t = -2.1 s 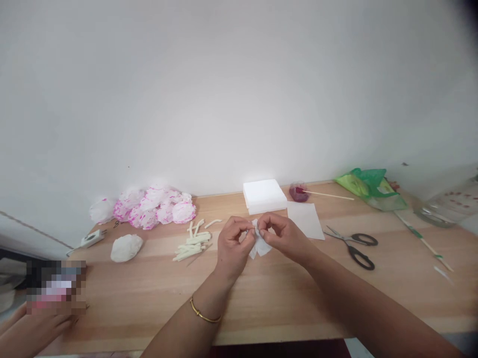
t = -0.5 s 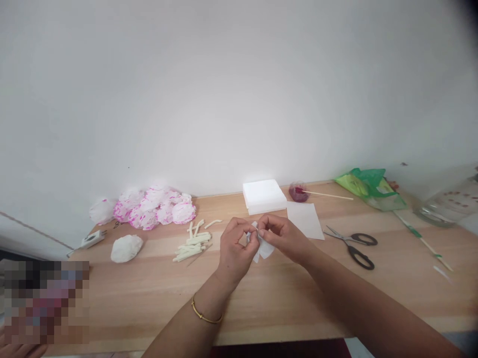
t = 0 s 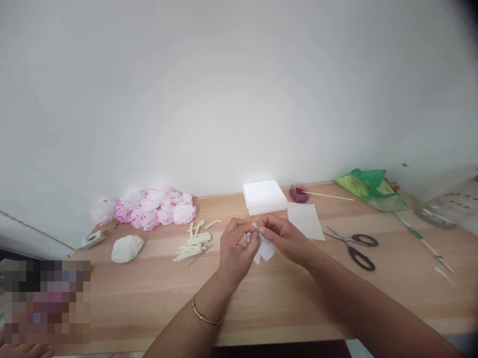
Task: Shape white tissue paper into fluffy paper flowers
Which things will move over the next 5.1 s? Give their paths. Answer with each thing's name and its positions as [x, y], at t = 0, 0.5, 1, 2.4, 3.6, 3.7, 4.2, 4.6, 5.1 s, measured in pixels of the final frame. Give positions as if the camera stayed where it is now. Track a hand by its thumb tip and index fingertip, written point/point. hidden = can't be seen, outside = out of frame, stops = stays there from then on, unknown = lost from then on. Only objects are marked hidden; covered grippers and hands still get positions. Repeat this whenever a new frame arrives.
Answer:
white tissue paper flower: [261, 244] [260, 243] [261, 243] [250, 232] [251, 219] stops
left hand: [255, 233]/[259, 233] [253, 232]/[259, 230] [257, 235]/[264, 234] [240, 222]/[242, 220] [251, 227]/[246, 226] [251, 228]/[246, 229] [242, 223]/[249, 225] unknown
right hand: [259, 228]/[262, 234] [260, 230]/[263, 234] [261, 234]/[265, 235] [258, 233]/[262, 229] [262, 231]/[262, 234] [262, 232]/[261, 236] [262, 233]/[253, 232] [263, 230]/[257, 230] [262, 231]/[260, 234]

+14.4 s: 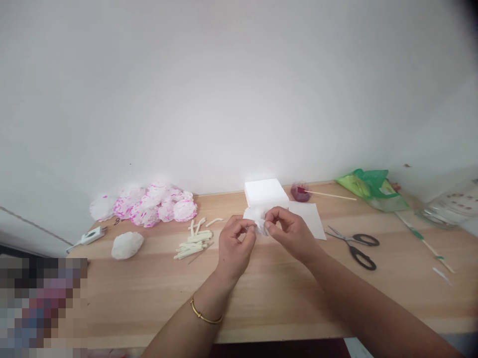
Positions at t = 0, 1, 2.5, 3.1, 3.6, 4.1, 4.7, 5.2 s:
left hand: [254, 227]/[259, 226] [248, 221]/[249, 227] [249, 221]/[248, 227] [255, 224]/[251, 217] [255, 224]/[249, 218] [252, 221]/[247, 218] [253, 227]/[248, 219] [251, 225]/[246, 225]
right hand: [267, 223]/[270, 226] [267, 216]/[268, 224] [265, 220]/[266, 222] [263, 222]/[265, 223] [265, 220]/[265, 216] [263, 222]/[264, 217] stops

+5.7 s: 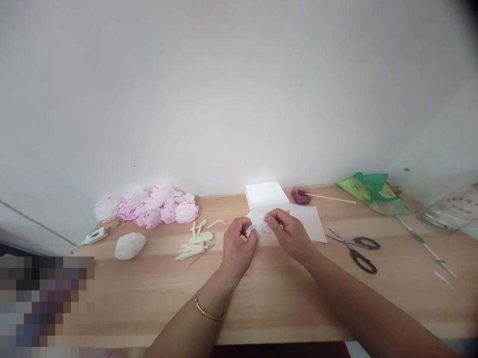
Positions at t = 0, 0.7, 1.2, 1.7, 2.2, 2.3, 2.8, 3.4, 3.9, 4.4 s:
left hand: [252, 231]/[253, 229] [255, 231]/[254, 225] [255, 225]/[250, 221] [247, 220]/[247, 222] [251, 222]/[251, 222] [257, 225]/[253, 221] [260, 231]/[256, 227] [247, 223]/[253, 230] [243, 220]/[246, 224] [242, 227]/[245, 230]
right hand: [269, 217]/[268, 225] [270, 215]/[269, 223] [263, 220]/[265, 225] [261, 226]/[263, 225] [262, 222]/[262, 224] [263, 222]/[264, 224] [265, 220]/[267, 223] [263, 223]/[263, 223] stops

